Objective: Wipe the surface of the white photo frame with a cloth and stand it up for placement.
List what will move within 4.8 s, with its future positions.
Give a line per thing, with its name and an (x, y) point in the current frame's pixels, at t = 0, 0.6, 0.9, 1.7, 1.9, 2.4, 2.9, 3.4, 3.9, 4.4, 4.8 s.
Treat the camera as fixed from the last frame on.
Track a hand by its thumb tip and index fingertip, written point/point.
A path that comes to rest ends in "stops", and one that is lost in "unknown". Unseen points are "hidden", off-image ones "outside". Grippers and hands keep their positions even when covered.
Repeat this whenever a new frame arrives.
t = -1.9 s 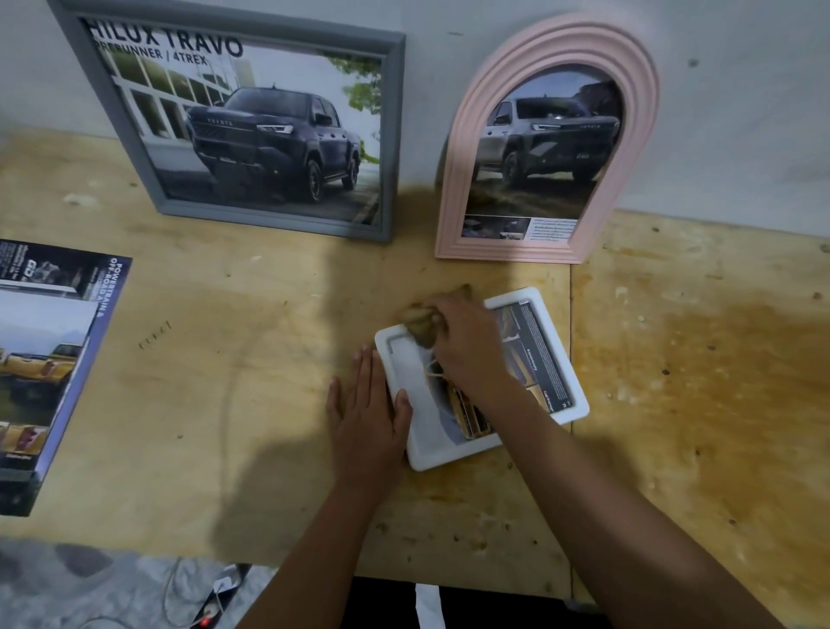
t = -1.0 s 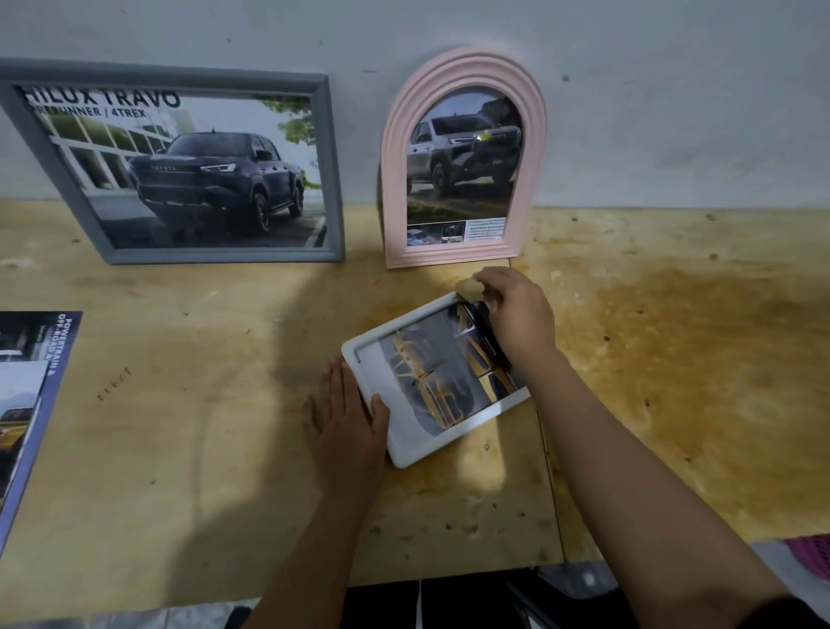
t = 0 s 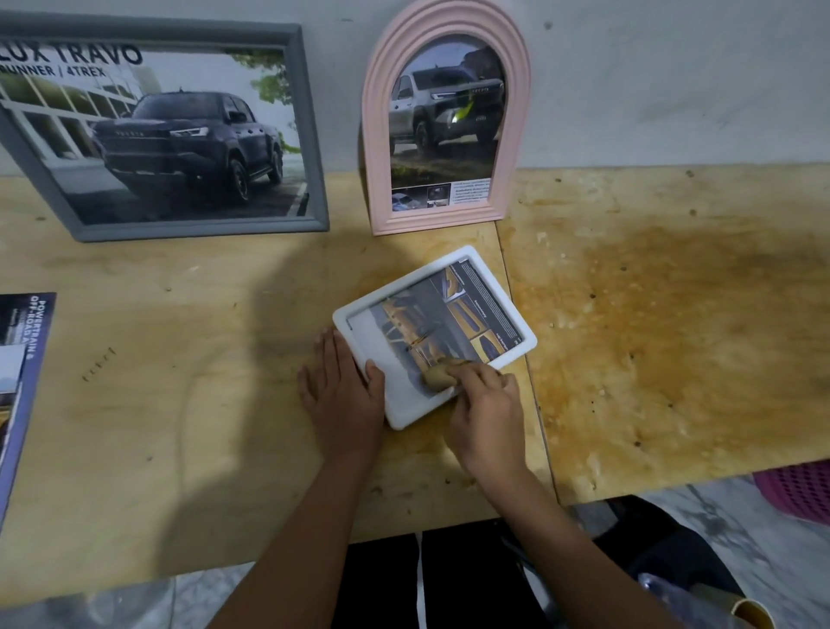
tan cleaning cloth: (444, 375) (453, 307) (417, 316) (408, 351) (416, 354) (455, 343) (498, 265) (422, 341) (470, 330) (550, 285) (585, 306)
right hand: (464, 397)/(447, 378) (472, 320)/(453, 295) (422, 339)/(412, 316) (412, 374)/(404, 364) (430, 367)/(415, 365) (479, 346)/(465, 348) (513, 257)/(498, 252) (436, 341)/(410, 330) (498, 356)/(476, 360) (578, 295)/(562, 271) (549, 325)/(540, 296)

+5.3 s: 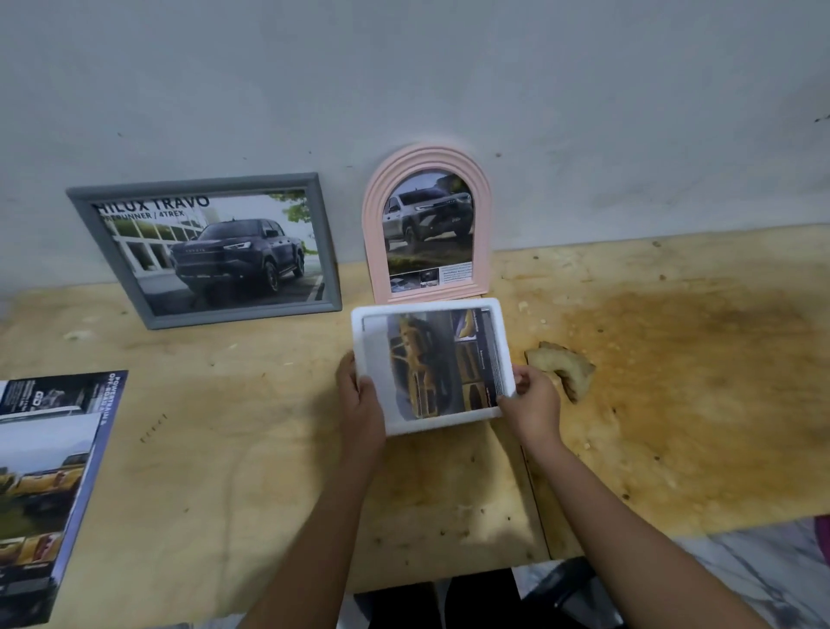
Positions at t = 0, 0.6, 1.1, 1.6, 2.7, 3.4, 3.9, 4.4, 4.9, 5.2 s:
white photo frame: (433, 364) (429, 374) (405, 387) (395, 384) (592, 255) (596, 246) (590, 251) stops
tan cleaning cloth: (565, 366) (565, 366) (565, 366) (565, 366) (565, 366) (565, 366) (565, 366) (566, 365) (540, 357) (474, 329)
left hand: (362, 373)/(355, 353) (347, 333)/(367, 323) (332, 344)/(353, 328) (332, 351)/(345, 328) (532, 204)/(536, 215) (541, 232)/(548, 225) (534, 258)/(534, 245) (551, 377)/(554, 354) (525, 347)/(532, 339) (462, 317)/(478, 321)
right hand: (503, 401)/(506, 373) (504, 392)/(510, 378) (488, 400)/(475, 389) (445, 391)/(452, 363) (622, 296)/(614, 265) (620, 272)/(610, 258) (613, 294)/(614, 282) (576, 395)/(575, 370) (560, 341)/(544, 347) (483, 333)/(476, 331)

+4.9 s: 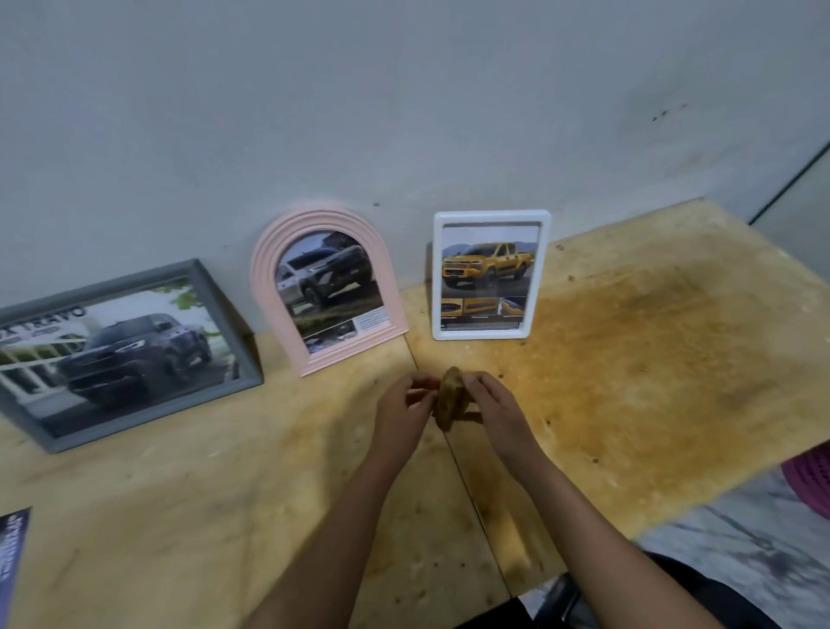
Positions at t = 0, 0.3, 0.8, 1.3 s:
tan cleaning cloth: (450, 397) (367, 390) (290, 435) (322, 454)
left hand: (435, 389)/(440, 380) (351, 383)/(371, 382) (250, 421)/(251, 438) (268, 457)/(293, 456)
right hand: (463, 378)/(449, 388) (376, 394)/(366, 396) (313, 376)/(305, 393) (367, 424)/(356, 434)

